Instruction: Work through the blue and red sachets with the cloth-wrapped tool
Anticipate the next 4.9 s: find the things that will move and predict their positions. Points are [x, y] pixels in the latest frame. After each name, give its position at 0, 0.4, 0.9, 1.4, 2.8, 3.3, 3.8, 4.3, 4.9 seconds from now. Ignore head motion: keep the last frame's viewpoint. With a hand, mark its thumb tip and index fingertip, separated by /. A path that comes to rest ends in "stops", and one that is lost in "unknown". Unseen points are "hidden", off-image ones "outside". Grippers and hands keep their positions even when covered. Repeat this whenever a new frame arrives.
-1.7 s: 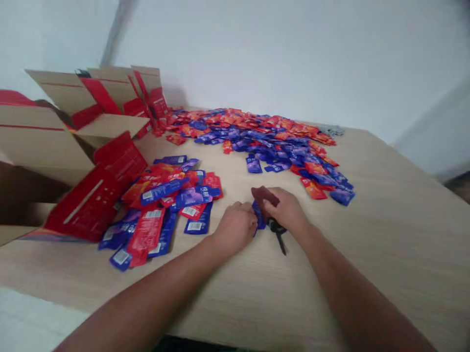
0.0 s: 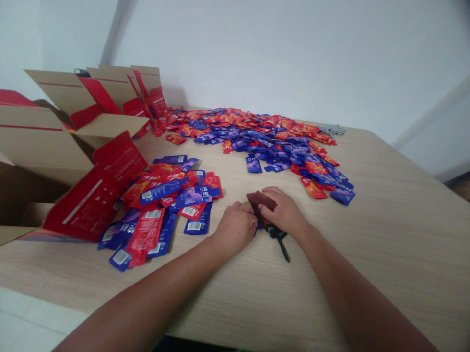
brown cloth-wrapped tool with keys: [264, 207] [266, 203] [277, 199] [270, 203] [267, 206] [271, 202] [264, 207] [264, 207] [270, 201]
blue sachet: [259, 221] [258, 216] [260, 211] [263, 229] [256, 216] [256, 213] [254, 218] [254, 217] [256, 212]
left hand: [254, 222]/[255, 229] [255, 222]/[254, 230] [256, 225]/[255, 229] [253, 228]/[267, 221] [254, 222]/[251, 217] [253, 222]/[248, 216] [254, 222]/[250, 213] [254, 222]/[250, 213] [254, 221]/[248, 216]
right hand: [263, 206]/[258, 197] [265, 201]/[263, 198] [277, 195]/[276, 192] [268, 201]/[265, 197] [266, 205]/[261, 197] [270, 200]/[270, 200] [261, 205]/[260, 202] [262, 207]/[258, 202] [269, 199]/[269, 199]

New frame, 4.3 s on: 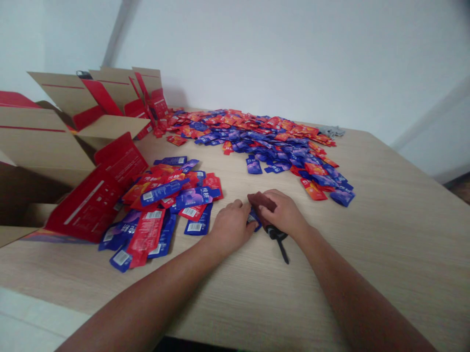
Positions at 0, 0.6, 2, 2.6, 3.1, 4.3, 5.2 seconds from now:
brown cloth-wrapped tool with keys: [264, 208] [270, 202] [272, 200] [274, 198] [273, 198] [280, 194] [264, 206]
blue sachet: [254, 218] [256, 213] [256, 214] [213, 174] [172, 192] [156, 180] [156, 180]
blue sachet: [254, 166] [254, 166] [254, 166] [254, 166] [254, 166] [265, 192] [258, 217]
left hand: [254, 223]/[250, 214] [254, 222]/[248, 217] [252, 223]/[250, 216] [208, 180]/[212, 175] [178, 197]/[181, 192] [269, 220]/[266, 208] [265, 229]/[261, 227]
right hand: [262, 208]/[259, 203] [269, 200]/[269, 200] [272, 197]/[273, 198] [274, 195]/[275, 194] [274, 195]/[275, 195] [280, 189]/[282, 193] [264, 212]/[262, 193]

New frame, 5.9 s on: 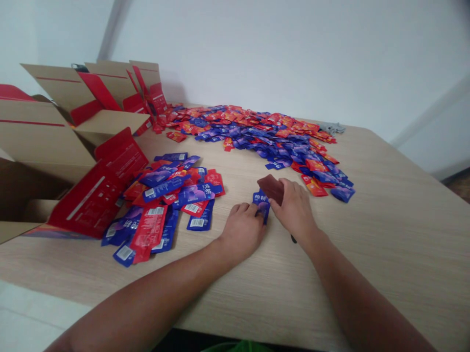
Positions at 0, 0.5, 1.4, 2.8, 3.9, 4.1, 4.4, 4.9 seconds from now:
brown cloth-wrapped tool with keys: [274, 193] [264, 203] [257, 199] [267, 196] [265, 205] [266, 204] [269, 198] [271, 198]
blue sachet: [261, 205] [261, 216] hidden [260, 207] [260, 212] [261, 212] [260, 208] [261, 209]
right hand: [271, 199]/[277, 181] [267, 197]/[265, 200] [260, 199]/[259, 191] [268, 198]/[268, 198] [265, 209]/[266, 207] [266, 205]/[266, 204] [268, 201]/[269, 200] [270, 200]/[271, 199]

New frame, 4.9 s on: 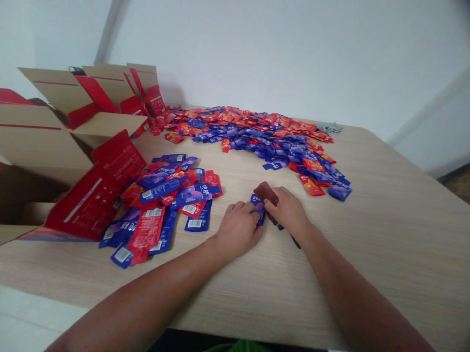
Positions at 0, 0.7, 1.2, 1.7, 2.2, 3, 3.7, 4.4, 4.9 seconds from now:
left hand: [262, 227]/[259, 222] [255, 224]/[267, 214] [258, 219]/[250, 216] [256, 218]/[250, 215] stops
right hand: [267, 200]/[269, 199] [268, 197]/[273, 190] [272, 195]/[272, 188] [269, 198]/[271, 196] [269, 199]/[268, 188] [263, 205]/[262, 199] stops

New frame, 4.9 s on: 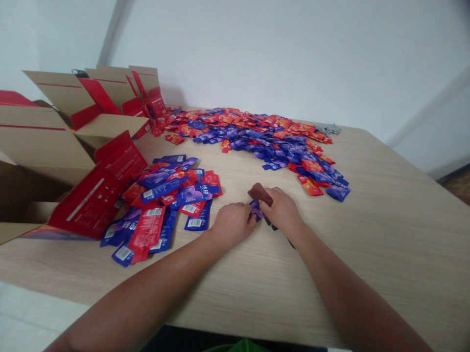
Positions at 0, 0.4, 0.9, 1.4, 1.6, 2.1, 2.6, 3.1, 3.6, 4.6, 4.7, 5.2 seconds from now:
brown cloth-wrapped tool with keys: [262, 198] [257, 203] [267, 196] [276, 191] [279, 189] [277, 191] [263, 204] [264, 205] [264, 201] [267, 199] [269, 197] [267, 200]
blue sachet: [255, 210] [253, 214] [256, 209] [258, 209] [257, 201] [256, 213] [261, 223] [261, 222] [260, 218] stops
left hand: [254, 216]/[249, 218] [252, 215]/[249, 217] [254, 216]/[248, 218] [257, 223]/[250, 215] [252, 210]/[249, 210] [258, 217]/[256, 213] [259, 226]/[257, 228] stops
right hand: [262, 201]/[260, 197] [258, 209]/[253, 202] [267, 197]/[268, 198] [274, 192]/[274, 187] [277, 190]/[277, 187] [274, 192]/[275, 186] [263, 208]/[257, 200] [264, 210]/[256, 200] [265, 205]/[261, 199] [266, 203]/[264, 199] [269, 199]/[268, 197] [267, 203]/[264, 199]

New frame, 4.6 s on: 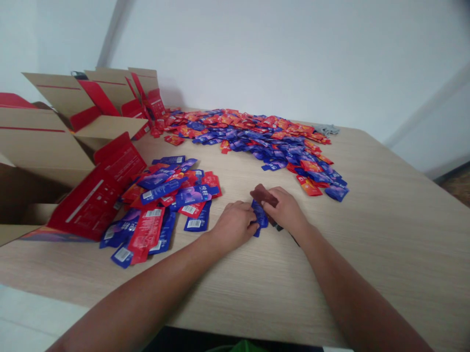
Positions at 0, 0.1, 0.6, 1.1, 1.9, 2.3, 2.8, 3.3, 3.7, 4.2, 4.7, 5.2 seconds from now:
brown cloth-wrapped tool with keys: [266, 199] [268, 197] [266, 201] [265, 206] [272, 194] [269, 197] [277, 192] [265, 202] [261, 204] [267, 198] [269, 198] [262, 207]
blue sachet: [259, 216] [260, 213] [260, 217] [260, 222] [261, 212] [266, 227] [260, 223] [253, 213] [253, 215] [256, 214] [257, 213] [253, 216]
left hand: [257, 226]/[256, 225] [257, 227]/[256, 226] [257, 226]/[256, 226] [257, 226]/[255, 226] [258, 227]/[256, 225] [255, 229]/[268, 224] [249, 226]/[256, 219] [257, 220]/[248, 215] stops
right hand: [265, 203]/[263, 199] [268, 200]/[267, 197] [266, 204]/[263, 199] [265, 209]/[259, 202] [271, 196]/[270, 191] [267, 200]/[265, 192] [273, 192]/[275, 188] [263, 204]/[261, 195] [259, 208]/[257, 199] [265, 203]/[264, 193] [269, 200]/[267, 193] [260, 212]/[252, 198]

